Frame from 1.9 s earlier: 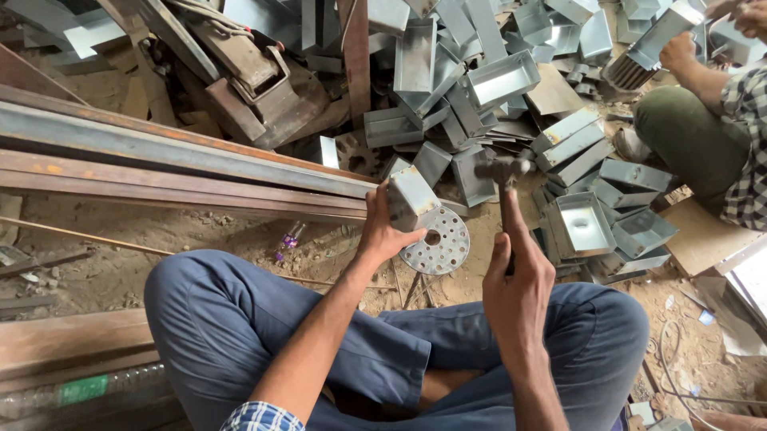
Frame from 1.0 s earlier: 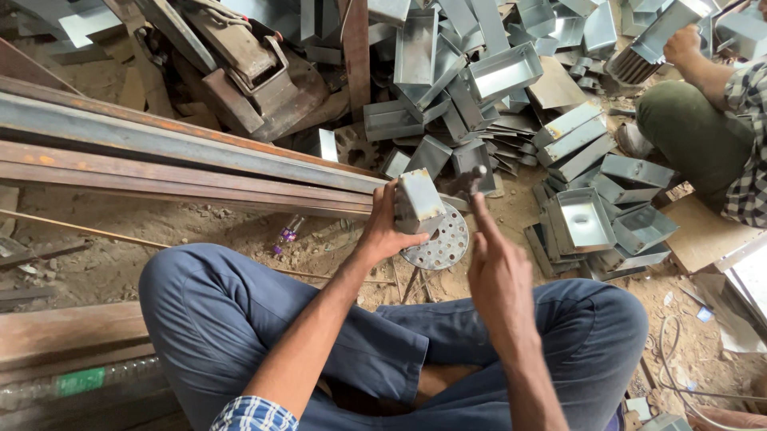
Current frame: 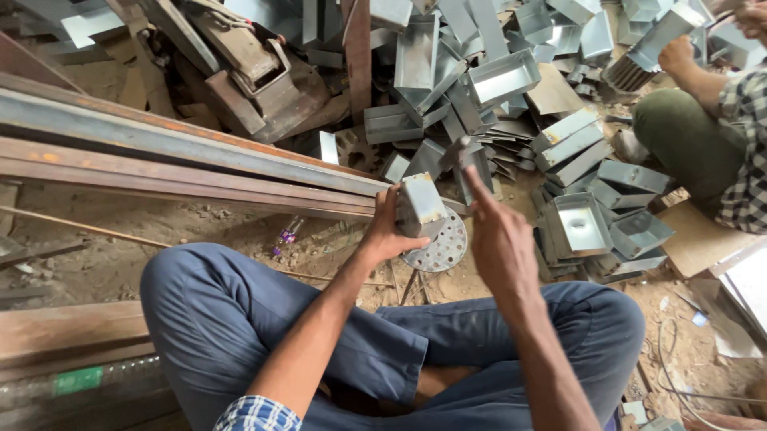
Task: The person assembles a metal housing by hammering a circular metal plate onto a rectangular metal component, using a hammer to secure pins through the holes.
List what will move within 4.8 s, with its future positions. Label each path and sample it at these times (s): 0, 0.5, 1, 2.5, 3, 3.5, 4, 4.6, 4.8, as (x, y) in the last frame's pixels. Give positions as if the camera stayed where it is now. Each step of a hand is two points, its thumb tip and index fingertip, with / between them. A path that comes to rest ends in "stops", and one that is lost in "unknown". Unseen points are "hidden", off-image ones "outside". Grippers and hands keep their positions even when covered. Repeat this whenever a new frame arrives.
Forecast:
ball-peen hammer: (467, 168) (481, 146) (480, 149) (501, 221) (497, 221) (510, 164) (521, 150) (520, 136) (520, 148)
left hand: (428, 243)/(398, 182) (432, 243)/(407, 180) (431, 246)/(404, 182) (409, 210)/(436, 201) (427, 226)/(432, 188) (436, 250)/(413, 188) stops
right hand: (483, 206)/(478, 164) (487, 194)/(485, 152) (484, 197)/(484, 158) (503, 231)/(507, 210) (498, 231)/(502, 212) (517, 210)/(519, 171) (527, 203)/(529, 161) (519, 193)/(528, 141) (507, 203)/(526, 158)

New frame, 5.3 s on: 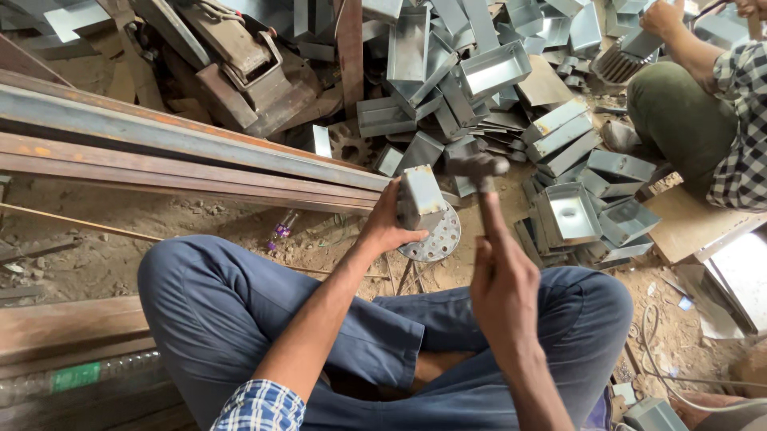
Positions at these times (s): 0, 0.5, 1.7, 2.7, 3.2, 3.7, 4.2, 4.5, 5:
ball-peen hammer: (484, 184) (490, 180) (475, 180) (476, 213) (470, 218) (452, 215) (439, 214) (483, 220) (494, 236)
rectangular sheet-metal box: (419, 198) (419, 199) (402, 228) (389, 231) (385, 207) (383, 206) (380, 204) (387, 200) (425, 215)
left hand: (426, 239)/(403, 178) (428, 240)/(403, 179) (411, 213)/(383, 211) (398, 210)/(402, 224) (372, 186)/(384, 207) (386, 201)/(372, 213) (383, 194)/(368, 210) (389, 196)/(372, 203) (402, 208)/(413, 216)
right hand: (485, 239)/(495, 193) (486, 233)/(496, 191) (481, 212)/(488, 174) (474, 225)/(483, 200) (467, 227)/(478, 208) (454, 233)/(457, 198) (450, 245)/(445, 212) (481, 234)/(470, 225) (456, 234)/(478, 234)

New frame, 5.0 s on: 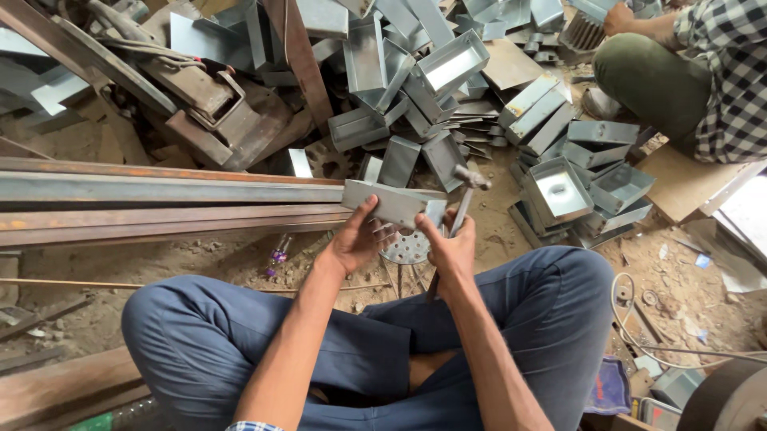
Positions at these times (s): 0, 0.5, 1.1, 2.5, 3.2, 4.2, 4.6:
ball-peen hammer: (461, 213) (448, 201) (462, 189) (396, 216) (409, 186) (411, 194) (406, 209)
rectangular sheet-metal box: (393, 206) (407, 228) (382, 192) stops
left hand: (368, 203)/(386, 209) (394, 268)/(389, 184) (404, 222)/(362, 179) stops
right hand: (421, 218)/(448, 214) (403, 244)/(441, 203) (456, 214)/(448, 209) (398, 238)/(404, 228) (410, 212)/(412, 222) (413, 219)/(418, 226) (403, 232)/(412, 228)

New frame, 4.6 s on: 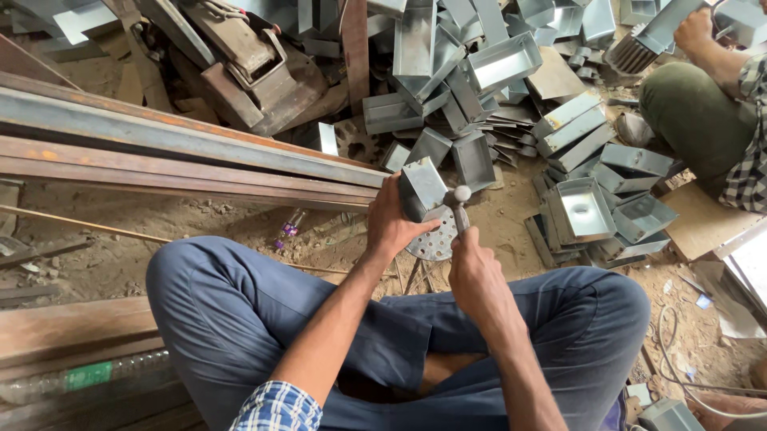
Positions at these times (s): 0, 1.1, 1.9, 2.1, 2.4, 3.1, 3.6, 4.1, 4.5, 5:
ball-peen hammer: (460, 218) (447, 220) (497, 212) (490, 216) (491, 216) (499, 213) (475, 224) (465, 216) (515, 198) (479, 183)
rectangular sheet-metal box: (422, 190) (417, 187) (441, 213) (430, 211) (442, 222) (433, 216) (423, 188) stops
left hand: (438, 224)/(402, 174) (436, 223)/(398, 173) (430, 249)/(420, 211) (428, 254)/(421, 174) (439, 266)/(436, 181) (442, 233)/(423, 186) (436, 227)/(401, 165) (436, 225)/(401, 165) (435, 225)/(400, 164) (435, 225)/(398, 159)
right hand: (453, 241)/(463, 238) (439, 246)/(449, 240) (456, 214)/(479, 211) (464, 207)/(476, 220) (480, 207)/(473, 213) (502, 213)/(486, 224) (473, 238)/(472, 250) (457, 236)/(467, 237) (504, 219)/(499, 228) (476, 207)/(475, 213)

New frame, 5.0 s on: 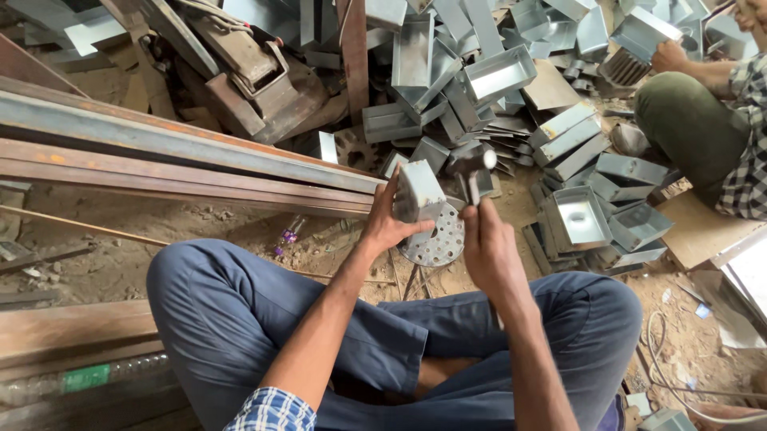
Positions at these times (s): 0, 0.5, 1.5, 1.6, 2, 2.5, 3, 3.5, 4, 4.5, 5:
ball-peen hammer: (472, 189) (452, 203) (440, 201) (446, 190) (432, 199) (442, 199) (452, 191) (443, 208) (441, 188) (451, 185) (475, 180)
rectangular sheet-metal box: (419, 195) (396, 234) (388, 236) (390, 235) (391, 239) (386, 235) (386, 229) (387, 227) (389, 227) (388, 226) (397, 197)
left hand: (431, 231)/(394, 167) (405, 216)/(392, 210) (396, 213)/(399, 222) (397, 214)/(396, 217) (401, 212)/(405, 223) (396, 211)/(400, 220) (390, 204)/(393, 210) (390, 203)/(388, 206) (391, 205)/(387, 206) (392, 203)/(391, 207) (410, 211)/(383, 176)
right hand: (469, 212)/(469, 218) (461, 210)/(467, 210) (446, 211)/(451, 213) (454, 203)/(456, 196) (439, 209)/(441, 199) (445, 208)/(450, 205) (450, 206)/(448, 198) (440, 215)/(448, 203) (451, 205)/(450, 197) (450, 199)/(453, 199) (472, 192)/(486, 157)

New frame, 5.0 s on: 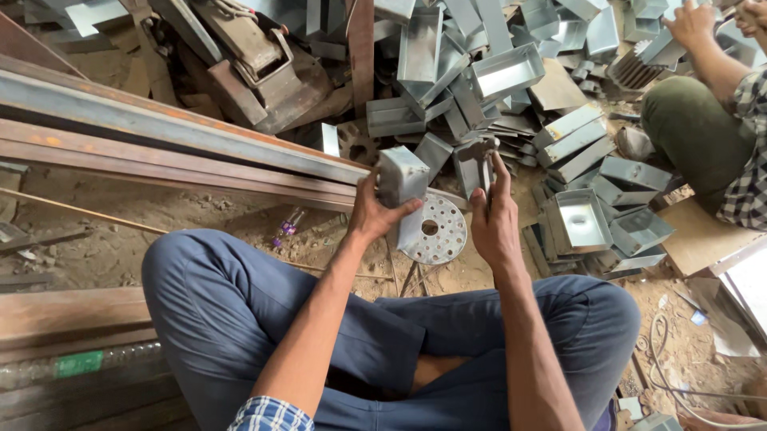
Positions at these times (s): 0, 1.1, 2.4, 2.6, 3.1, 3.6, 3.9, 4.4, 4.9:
ball-peen hammer: (484, 177) (510, 171) (486, 163) (468, 164) (463, 208) (472, 214) (475, 214) (452, 221) (416, 227)
rectangular sheet-metal box: (403, 192) (411, 179) (419, 195) (418, 192) (420, 193) (410, 152) outside hidden hidden
left hand: (416, 206)/(390, 170) (426, 217)/(387, 160) (425, 234)/(397, 170) (428, 233)/(402, 171) (431, 239)/(397, 176) (417, 153)/(393, 160) outside (440, 227)/(445, 206) (424, 236)/(416, 243)
right hand: (481, 189)/(497, 154) (497, 208)/(515, 171) (482, 189)/(490, 156) (466, 188)/(468, 157) (465, 216)/(470, 197) (471, 217)/(473, 204) (472, 218)/(475, 208) (452, 229)/(460, 207) (530, 220)/(537, 200)

